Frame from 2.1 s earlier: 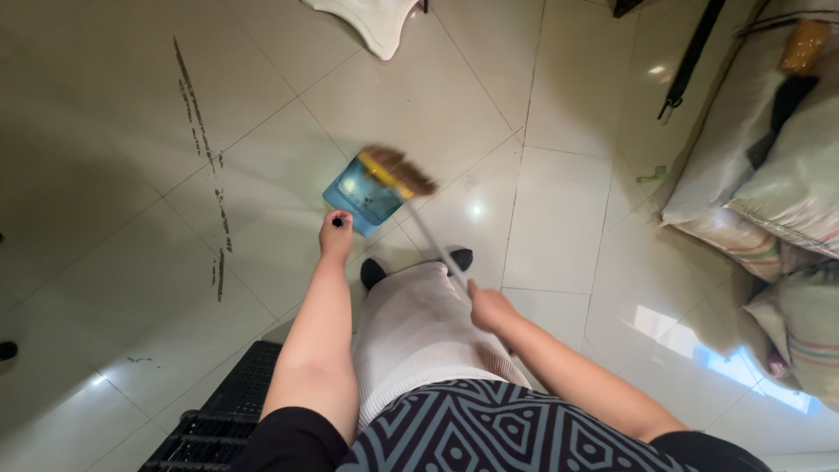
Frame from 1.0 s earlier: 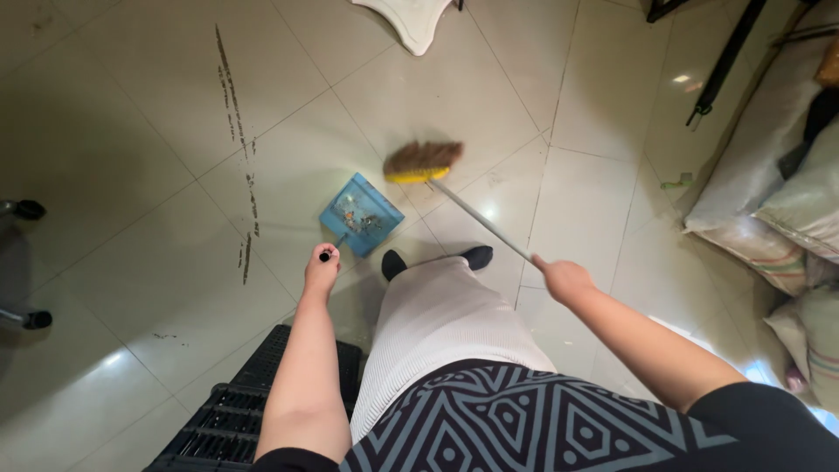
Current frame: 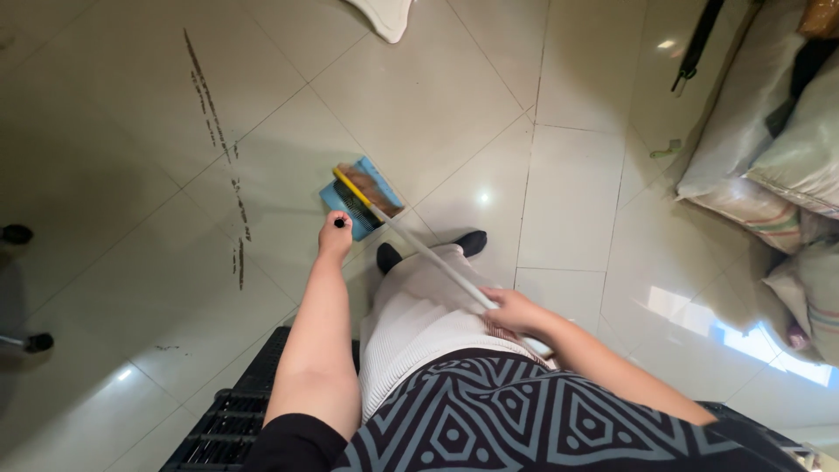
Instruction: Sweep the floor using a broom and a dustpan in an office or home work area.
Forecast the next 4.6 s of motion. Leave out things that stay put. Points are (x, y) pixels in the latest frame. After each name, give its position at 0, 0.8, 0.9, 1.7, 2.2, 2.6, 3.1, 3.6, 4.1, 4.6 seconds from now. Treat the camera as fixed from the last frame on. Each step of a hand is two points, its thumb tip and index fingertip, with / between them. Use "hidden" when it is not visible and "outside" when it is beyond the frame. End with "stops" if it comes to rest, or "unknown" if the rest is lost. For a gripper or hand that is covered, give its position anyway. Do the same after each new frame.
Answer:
broom with yellow head and brown bristles: (364, 197) (333, 209) (347, 181) (380, 167) (345, 160) (438, 235) (444, 134) (449, 354) (385, 297) (463, 364)
blue long-handled dustpan: (357, 203) (340, 221) (342, 219) (333, 258) (373, 304) (439, 316) (450, 328) (451, 351) (467, 390) (471, 394)
left hand: (350, 219)/(347, 218) (327, 244)/(325, 243) (325, 246)/(321, 246) (310, 315)/(316, 317) (391, 362)/(395, 361) (440, 365)/(443, 364) (461, 369)/(464, 370) (459, 379)/(463, 381) (481, 421)/(485, 419) (485, 421)/(487, 422)
right hand: (489, 318)/(476, 285) (471, 306)/(457, 276) (497, 300)/(483, 268) (507, 231)/(491, 207) (472, 159)/(443, 150) (610, 164)/(570, 170) (549, 162)/(539, 148) (628, 300)/(596, 280) (496, 283)/(470, 268) (654, 332)/(626, 311)

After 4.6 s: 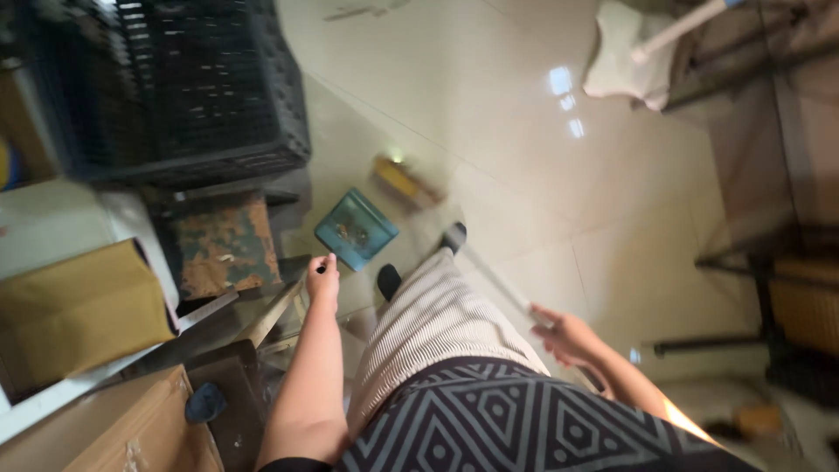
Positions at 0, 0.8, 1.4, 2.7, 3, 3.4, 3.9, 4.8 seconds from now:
broom with yellow head and brown bristles: (405, 184) (467, 232) (612, 286) (441, 166) (368, 222) (589, 117) (585, 65) (436, 32)
blue long-handled dustpan: (355, 229) (402, 231) (434, 229) (354, 254) (361, 251) (410, 198) (464, 120) (423, 89)
left hand: (334, 254)/(332, 260) (370, 242)/(365, 247) (407, 240)/(398, 242) (320, 283)/(318, 287) (325, 266)/(321, 267) (347, 215)/(344, 218) (415, 146)/(409, 151) (397, 122)/(396, 128)
right hand: (533, 331)/(530, 306) (504, 362)/(502, 342) (589, 375)/(588, 373) (473, 269)/(474, 267) (481, 314)/(474, 295) (617, 239)/(610, 236) (630, 149)/(623, 148) (552, 99)/(537, 93)

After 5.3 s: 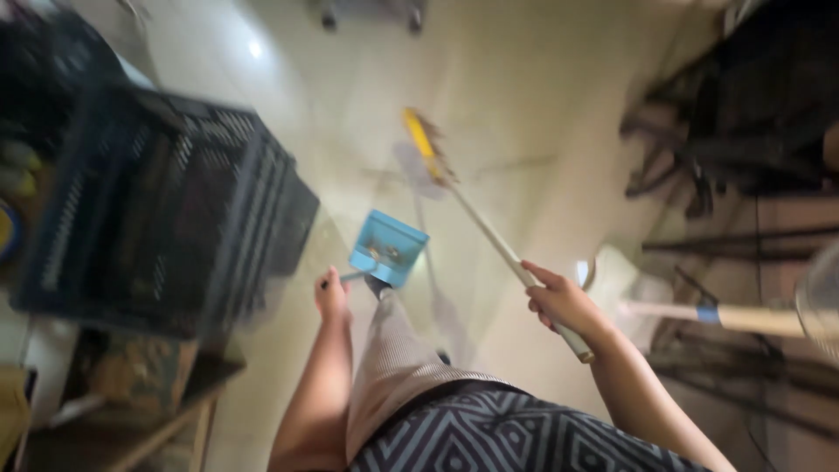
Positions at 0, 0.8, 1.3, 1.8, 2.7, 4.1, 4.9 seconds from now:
broom with yellow head and brown bristles: (427, 151) (427, 40) outside outside outside outside outside
blue long-handled dustpan: (388, 249) outside outside outside outside outside outside
left hand: (330, 267)/(332, 271) (272, 5)/(276, 17) outside outside outside outside outside
right hand: (529, 292)/(520, 263) outside outside outside outside outside outside

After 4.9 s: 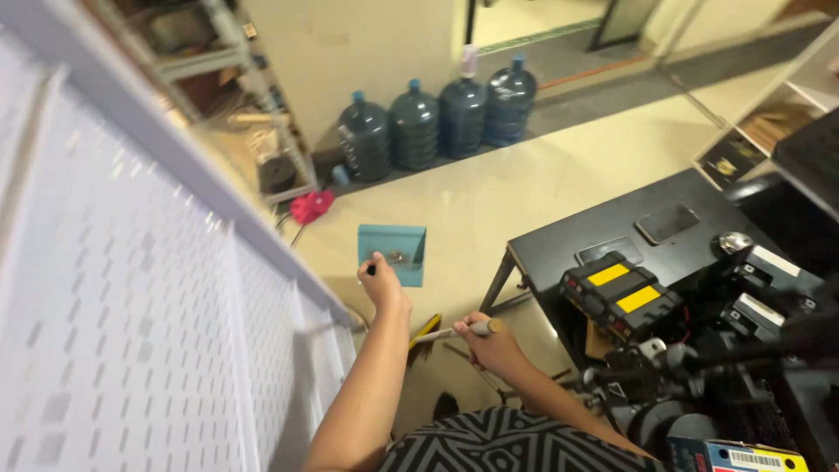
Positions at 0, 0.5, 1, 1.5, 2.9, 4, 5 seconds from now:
broom with yellow head and brown bristles: (426, 334) (428, 202) (476, 110) (583, 93) (744, 98) (621, 59) (585, 73)
blue long-handled dustpan: (392, 253) (424, 172) (471, 97) (525, 94) (625, 68) (557, 94) (537, 103)
left hand: (378, 253)/(378, 260) (411, 159)/(409, 166) (446, 93)/(445, 101) (507, 81)/(503, 87) (586, 73)/(583, 74) (545, 102)/(543, 103) (529, 112)/(526, 114)
right hand: (456, 325)/(460, 336) (462, 193)/(461, 203) (524, 104)/(522, 115) (635, 88)/(621, 96) (743, 123)/(750, 134) (687, 73)/(684, 83) (686, 95)/(681, 93)

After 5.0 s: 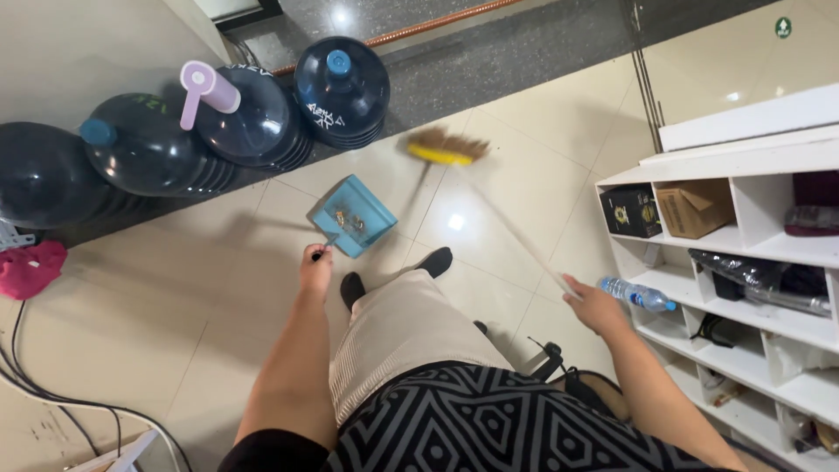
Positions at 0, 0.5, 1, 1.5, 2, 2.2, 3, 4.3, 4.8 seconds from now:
broom with yellow head and brown bristles: (444, 153) (475, 160) (349, 196) (302, 241) (214, 234) (212, 256) (302, 243) outside (103, 435)
blue long-handled dustpan: (351, 216) (339, 225) (324, 235) (281, 263) (246, 302) (236, 320) (269, 287) outside outside
left hand: (330, 248)/(325, 249) (317, 244)/(312, 245) (309, 252)/(303, 252) (267, 279)/(262, 281) (234, 336)/(231, 340) (220, 350)/(219, 355) (234, 334)/(233, 337) outside outside
right hand: (561, 294)/(561, 272) (496, 289)/(506, 266) (492, 350)/(491, 319) (411, 334)/(412, 313) (338, 287)/(340, 266) (335, 314)/(336, 293) (443, 302)/(437, 280) (325, 414)/(329, 408) (196, 358)/(202, 352)

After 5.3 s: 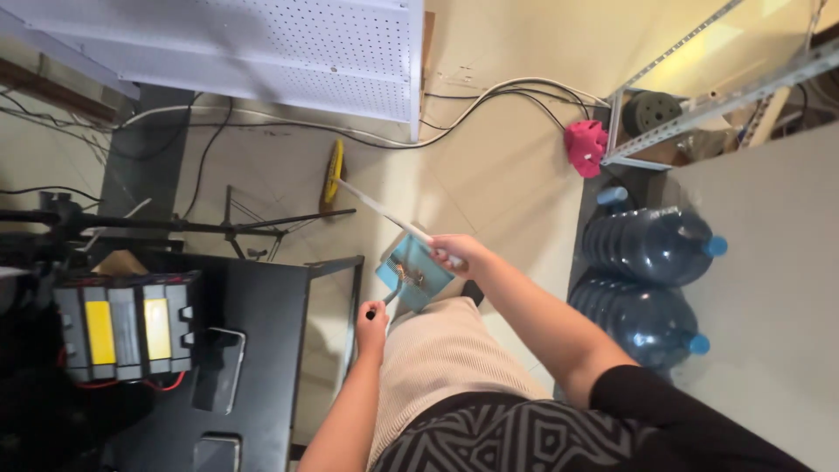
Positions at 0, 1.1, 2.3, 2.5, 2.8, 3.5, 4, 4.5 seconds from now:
broom with yellow head and brown bristles: (336, 178) (575, 130) outside outside outside outside outside outside
blue long-handled dustpan: (413, 271) (449, 213) hidden hidden hidden hidden hidden hidden
left hand: (382, 301)/(382, 305) (415, 247)/(411, 247) outside outside outside outside outside outside
right hand: (437, 243)/(438, 247) (633, 236)/(634, 247) outside outside outside outside outside outside

